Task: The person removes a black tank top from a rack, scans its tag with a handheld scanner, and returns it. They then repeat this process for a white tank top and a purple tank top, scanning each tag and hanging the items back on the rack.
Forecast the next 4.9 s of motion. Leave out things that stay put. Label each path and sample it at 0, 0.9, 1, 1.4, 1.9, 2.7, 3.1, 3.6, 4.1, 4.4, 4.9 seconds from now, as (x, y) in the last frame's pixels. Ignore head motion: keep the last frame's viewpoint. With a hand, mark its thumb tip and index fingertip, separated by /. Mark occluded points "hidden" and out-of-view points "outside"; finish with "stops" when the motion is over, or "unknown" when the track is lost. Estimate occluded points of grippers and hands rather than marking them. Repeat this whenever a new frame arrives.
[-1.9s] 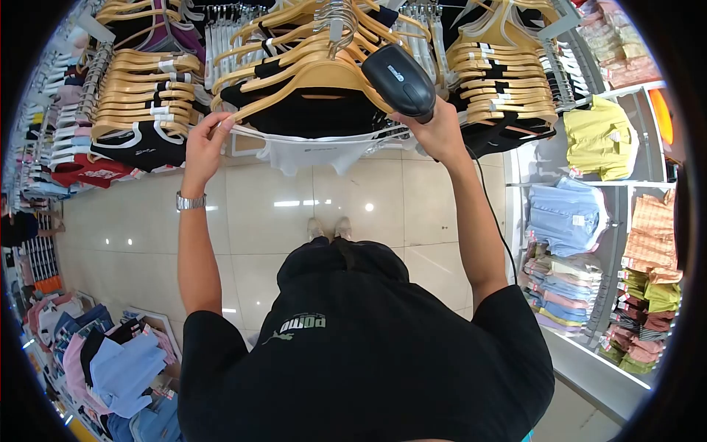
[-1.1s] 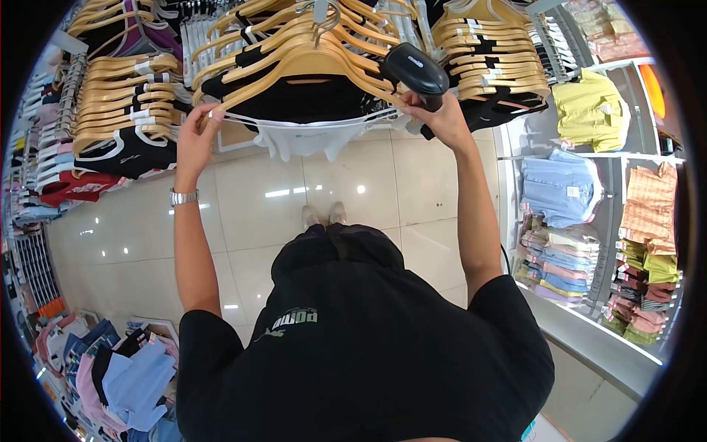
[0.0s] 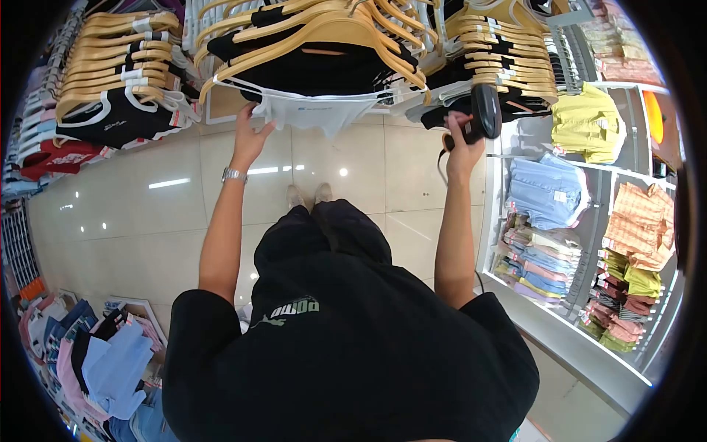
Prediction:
black handheld barcode scanner: (481, 115) (379, 153) (379, 158) (419, 163) (429, 172) (399, 200) (427, 183) (420, 168) (401, 131) (405, 127) (449, 147)
white tank top on wooden hanger: (313, 110) (318, 159) (318, 161) (330, 173) (344, 181) (335, 191) (341, 192) (337, 168) (333, 118) (347, 125) (358, 126)
left hand: (274, 122)/(255, 107) (307, 174)/(318, 161) (305, 179)/(316, 164) (286, 184)/(285, 183) (294, 203)/(295, 197) (311, 238)/(311, 218) (276, 224)/(282, 221) (286, 205)/(285, 204) (282, 116)/(266, 102) (285, 64)/(272, 56) (303, 76)/(291, 67)
right hand: (450, 119)/(455, 119) (363, 162)/(361, 154) (360, 169)/(358, 157) (391, 178)/(402, 172) (403, 188)/(413, 180) (380, 230)/(387, 213) (404, 204)/(414, 195) (395, 193)/(407, 186) (377, 159)/(387, 152) (380, 150)/(389, 145) (412, 154)/(417, 154)

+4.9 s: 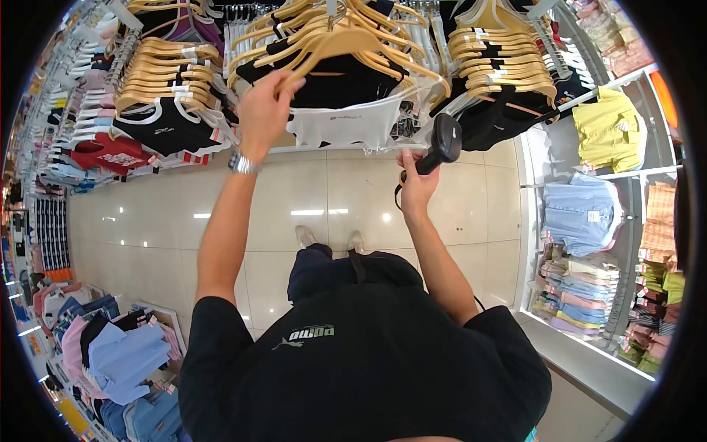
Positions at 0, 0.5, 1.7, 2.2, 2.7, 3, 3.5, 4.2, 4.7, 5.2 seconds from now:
black handheld barcode scanner: (442, 143) (470, 174) (499, 138) (472, 76) (452, 89) (455, 96) (428, 131) (412, 141) (439, 151) (407, 177)
white tank top on wooden hanger: (345, 119) (415, 174) (349, 181) (328, 120) (326, 131) (331, 128) (331, 124) (335, 153) (345, 173) (337, 184)
left hand: (296, 81)/(289, 76) (405, 226)/(403, 210) (271, 133)/(266, 129) (252, 89)/(249, 93) (262, 91)/(257, 93) (251, 94)/(257, 97) (299, 134)/(286, 124) (297, 164)/(301, 171) (282, 173)/(290, 181) (332, 221)/(330, 209)
right hand: (406, 151)/(413, 153) (414, 185)/(436, 179) (474, 168)/(480, 157) (444, 90)/(452, 91) (427, 103)/(431, 104) (433, 103)/(434, 105) (404, 136)/(411, 136) (388, 158)/(400, 155) (413, 171)/(425, 168) (393, 193)/(398, 187)

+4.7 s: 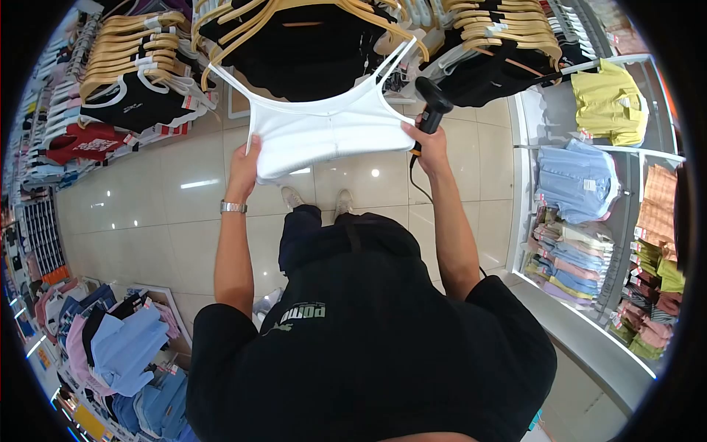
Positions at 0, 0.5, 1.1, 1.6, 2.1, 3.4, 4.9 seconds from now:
black handheld barcode scanner: (432, 105) (396, 133) (369, 137) (391, 146) (435, 133) (405, 138) (354, 202)
white tank top on wooden hanger: (326, 130) (318, 142) (311, 145) (307, 148) (323, 150) (327, 135) (303, 115)
left hand: (256, 135)/(267, 143) (314, 183)/(313, 170) (290, 177)/(311, 166) (270, 188)/(272, 172) (267, 180)/(272, 181) (300, 186)/(303, 176) (306, 173)/(302, 166)
right hand: (403, 126)/(416, 123) (380, 150)/(386, 144) (354, 150)/(357, 144) (376, 179)/(379, 159) (413, 155)/(420, 142) (385, 162)/(391, 149) (361, 232)/(363, 215)

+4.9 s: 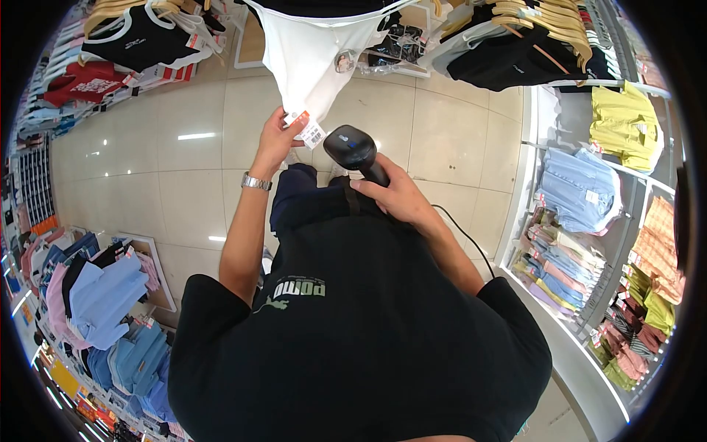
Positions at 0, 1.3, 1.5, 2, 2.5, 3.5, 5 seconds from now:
black handheld barcode scanner: (355, 151) outside outside outside (492, 57) (624, 68) hidden
white tank top on wooden hanger: (313, 57) outside outside outside (430, 29) (493, 35) outside
bunch of black tops on wooden hangers: (320, 7) (320, 7) (320, 7) (320, 7) (320, 7) outside outside
left hand: (306, 118)/(303, 110) outside outside outside (414, 59)/(432, 39) outside outside
right hand: (357, 184)/(362, 168) outside outside outside (424, 34)/(444, 41) (581, 55)/(594, 56) outside

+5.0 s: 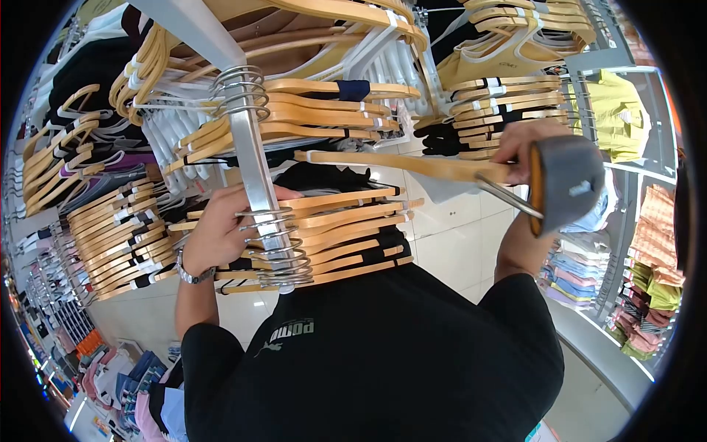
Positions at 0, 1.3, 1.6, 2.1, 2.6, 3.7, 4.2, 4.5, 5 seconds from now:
black handheld barcode scanner: (564, 183) (335, 145) (330, 144) (329, 136) (391, 96) (425, 124) (464, 150) (494, 189) (521, 238)
white tank top on wooden hanger: (440, 177) (311, 181) (301, 179) (313, 174) (324, 163) (324, 163) hidden hidden hidden
black tank top on wooden hanger: hidden hidden hidden (234, 143) (293, 136) (322, 133) (352, 147) (374, 166) (405, 216)
bunch of black tops on wooden hangers: (304, 238) (306, 243) (302, 238) (301, 226) (301, 226) (301, 226) (301, 231) (293, 232) (290, 223)
left hand: (262, 219)/(290, 195) (257, 225)/(283, 201) (262, 216)/(284, 196) (222, 155)/(215, 140) (240, 155)/(233, 144) (401, 343)/(413, 336) (400, 219)/(379, 198) (394, 226)/(375, 213) (387, 233)/(370, 216)
right hand: (509, 185)/(509, 162) (349, 173)/(335, 144) (335, 182)/(316, 132) (329, 178)/(318, 135) (357, 142)/(368, 112) (424, 148)/(425, 114) (458, 164)/(460, 140) (479, 203)/(491, 166) (499, 252)/(519, 234)

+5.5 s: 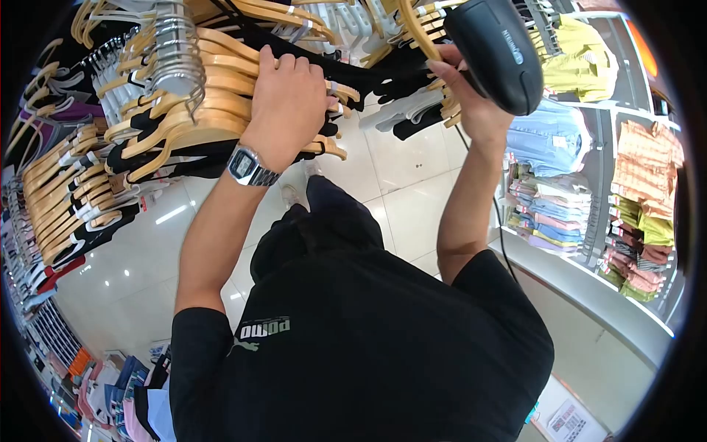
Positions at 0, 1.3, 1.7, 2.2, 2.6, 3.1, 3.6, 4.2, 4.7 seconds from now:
black handheld barcode scanner: (496, 55) (462, 151) (475, 199) (530, 297) (552, 322) (554, 291) (516, 235) (539, 288) (368, 125)
black tank top on wooden hanger: (370, 75) (370, 86) (380, 111) (436, 197) (430, 213) (444, 189) (422, 182) (418, 257) (235, 224)
bunch of black tops on wooden hangers: (221, 110) (238, 106) (230, 100) (233, 112) (197, 170) (205, 139) (215, 118) (215, 111) (215, 111)
left hand: (330, 97)/(308, 78) (335, 89)/(319, 65) (333, 86)/(315, 65) (333, 89)/(351, 53) (383, 171)/(410, 128) (345, 114)/(358, 83) (340, 90)/(357, 71) (324, 226)/(329, 205) (164, 220)/(156, 209)
right hand: (439, 64)/(447, 49) (424, 161)/(450, 133) (449, 191)/(462, 174) (514, 267)/(523, 259) (539, 291)/(548, 284) (537, 272)/(552, 269) (501, 236)/(516, 230) (506, 265)/(512, 256) (353, 177)/(361, 131)

